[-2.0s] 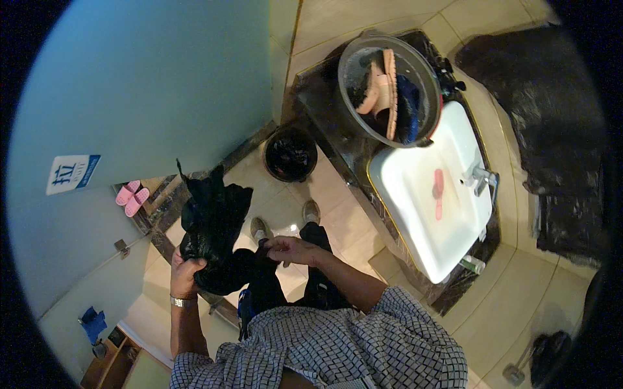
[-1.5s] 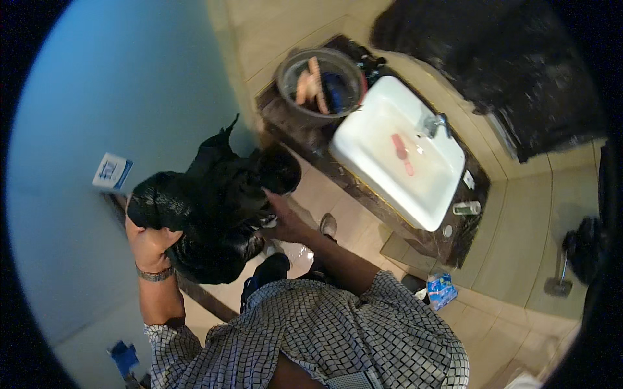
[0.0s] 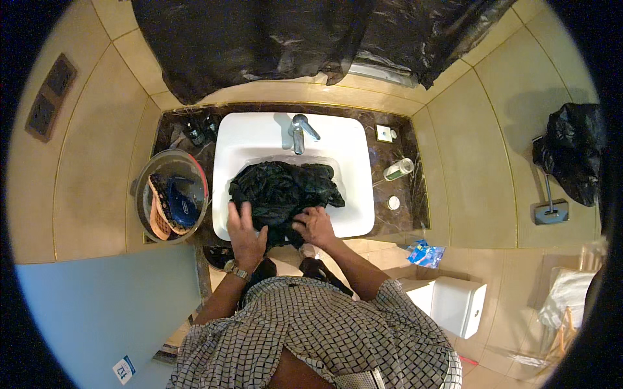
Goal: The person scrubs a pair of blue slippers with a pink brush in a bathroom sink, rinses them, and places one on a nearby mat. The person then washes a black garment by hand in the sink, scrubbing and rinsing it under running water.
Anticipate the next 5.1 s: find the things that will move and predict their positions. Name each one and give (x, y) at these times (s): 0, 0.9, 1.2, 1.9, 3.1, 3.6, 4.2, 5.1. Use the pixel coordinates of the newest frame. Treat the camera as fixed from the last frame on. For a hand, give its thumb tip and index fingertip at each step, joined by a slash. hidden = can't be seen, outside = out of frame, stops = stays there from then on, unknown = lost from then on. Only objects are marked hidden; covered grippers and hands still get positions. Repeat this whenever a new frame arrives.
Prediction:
black garment: (280, 194) (290, 185) (284, 181) (288, 194) (287, 179) (285, 176) (277, 177) (277, 176)
left hand: (266, 226)/(249, 204) (275, 204)/(267, 193) (278, 229)/(269, 196) (269, 202)/(271, 196) (305, 201)/(308, 178) (287, 179)/(285, 170) (261, 174)/(263, 167) (251, 171)/(254, 163)
right hand: (297, 226)/(299, 218) (302, 199)/(305, 192) (296, 194)/(294, 171) (302, 189)/(297, 182) (321, 203)/(318, 189) (312, 207)/(315, 190) (305, 192)/(305, 180) (330, 205)/(332, 203)

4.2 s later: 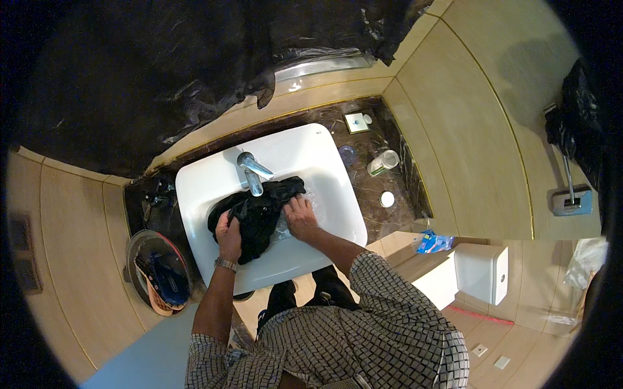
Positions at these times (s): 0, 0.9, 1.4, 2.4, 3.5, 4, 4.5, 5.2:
black garment: (253, 214) (254, 211) (252, 213) (251, 222) (251, 215) (269, 216) (271, 221) (267, 230)
pink brush: hidden (296, 218) (324, 172) (298, 146) stops
left hand: (236, 217)/(236, 208) (227, 215)/(227, 206) (243, 219)/(240, 210) (295, 239)/(296, 226) (294, 258)/(297, 242) (243, 213)/(222, 203) (246, 204)/(240, 206) (269, 225)/(261, 213)
right hand: (289, 215)/(285, 204) (319, 223)/(321, 218) (350, 183)/(348, 179) (329, 165)/(324, 148) (296, 231)/(302, 208) (290, 200)/(303, 176) (271, 191)/(273, 190) (266, 220)/(271, 206)

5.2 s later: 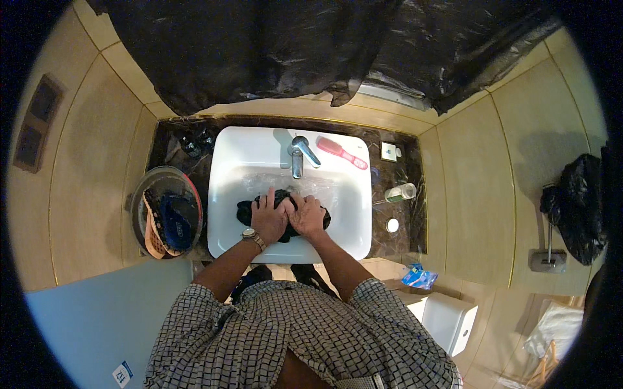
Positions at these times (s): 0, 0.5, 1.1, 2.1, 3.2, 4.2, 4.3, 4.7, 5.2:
black garment: (283, 214) (286, 216) (284, 216) (286, 203) (285, 207) (293, 203) (296, 203) (290, 216) (293, 207)
left hand: (287, 210)/(284, 197) (288, 210)/(285, 201) (287, 194)/(282, 197) (282, 212)/(279, 193) (275, 197)/(260, 183) (288, 207)/(281, 195) (290, 205)/(284, 199) (281, 204)/(276, 207) (281, 189)/(276, 193)
right hand: (287, 204)/(294, 194) (294, 205)/(297, 200) (292, 194)/(296, 194) (288, 211)/(294, 191) (290, 191)/(302, 182) (289, 207)/(296, 189) (291, 207)/(299, 188) (289, 203)/(298, 198) (292, 191)/(297, 188)

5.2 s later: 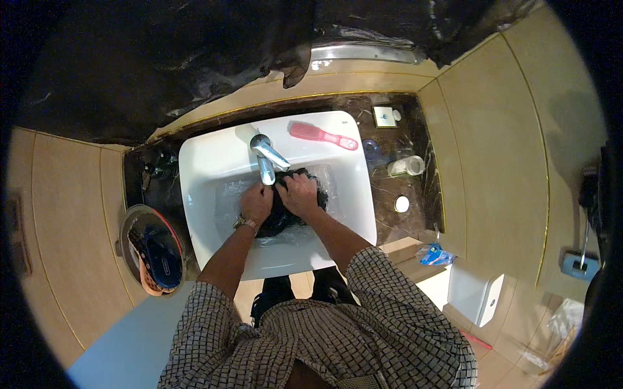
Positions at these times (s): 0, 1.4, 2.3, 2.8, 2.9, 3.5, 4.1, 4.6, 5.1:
black garment: (285, 204) (278, 208) (269, 204) (274, 207) (273, 205) (276, 205) (265, 209) (270, 211) (275, 212)
left hand: (268, 187)/(264, 191) (272, 202)/(270, 199) (273, 222)/(269, 217) (269, 207)/(262, 193) (269, 201)/(263, 196) (269, 186)/(264, 190) (273, 225)/(266, 222) (264, 210)/(255, 192) (268, 202)/(264, 200)
right hand: (280, 187)/(286, 181) (281, 192)/(287, 187) (286, 195)/(296, 174) (273, 209)/(276, 195) (277, 205)/(281, 198) (278, 195)/(285, 195) (279, 194)/(293, 177) (272, 219)/(276, 206) (273, 196)/(281, 182)

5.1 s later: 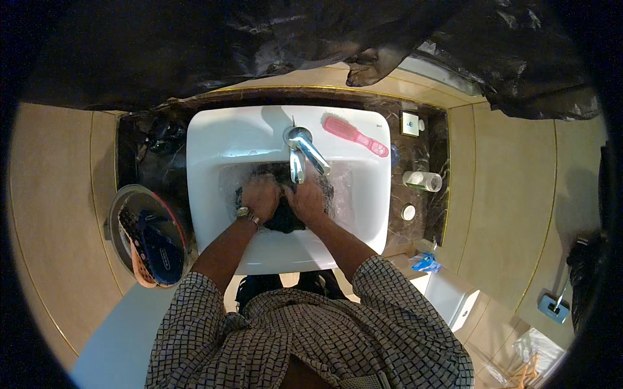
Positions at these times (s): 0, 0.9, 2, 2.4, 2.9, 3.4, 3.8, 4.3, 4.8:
left hand: (276, 188)/(271, 184) (258, 195)/(256, 194) (273, 178)/(268, 176) (270, 168)/(265, 169) (268, 198)/(264, 187) (275, 190)/(267, 172) (279, 180)/(270, 169) (253, 164)/(251, 162) (271, 192)/(261, 171)
right hand: (285, 184)/(295, 169) (299, 195)/(304, 199) (291, 175)/(298, 168) (285, 169)/(296, 168) (294, 189)/(303, 176) (281, 196)/(289, 176) (284, 182)/(294, 167) (288, 174)/(291, 166) (290, 220)/(293, 213)

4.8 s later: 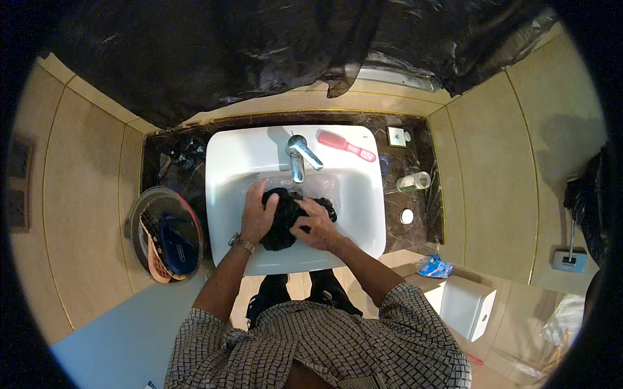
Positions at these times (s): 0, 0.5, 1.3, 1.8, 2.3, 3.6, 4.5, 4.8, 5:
black garment: (285, 217) (286, 215) (288, 211) (288, 210) (288, 212) (292, 202) (269, 202) (302, 205) (315, 208)
left hand: (278, 200)/(269, 183) (281, 210)/(275, 195) (281, 193)/(278, 191) (286, 222)/(283, 210) (281, 207)/(274, 196) (280, 207)/(277, 205) (216, 183)/(218, 183) (252, 190)/(250, 188) (253, 192)/(248, 190)
right hand: (295, 227)/(298, 220) (290, 205)/(298, 188) (294, 189)/(300, 183) (300, 208)/(309, 190) (288, 207)/(293, 191) (304, 216)/(301, 208) (311, 195)/(312, 203) (351, 182)/(345, 188) (376, 180)/(367, 184)

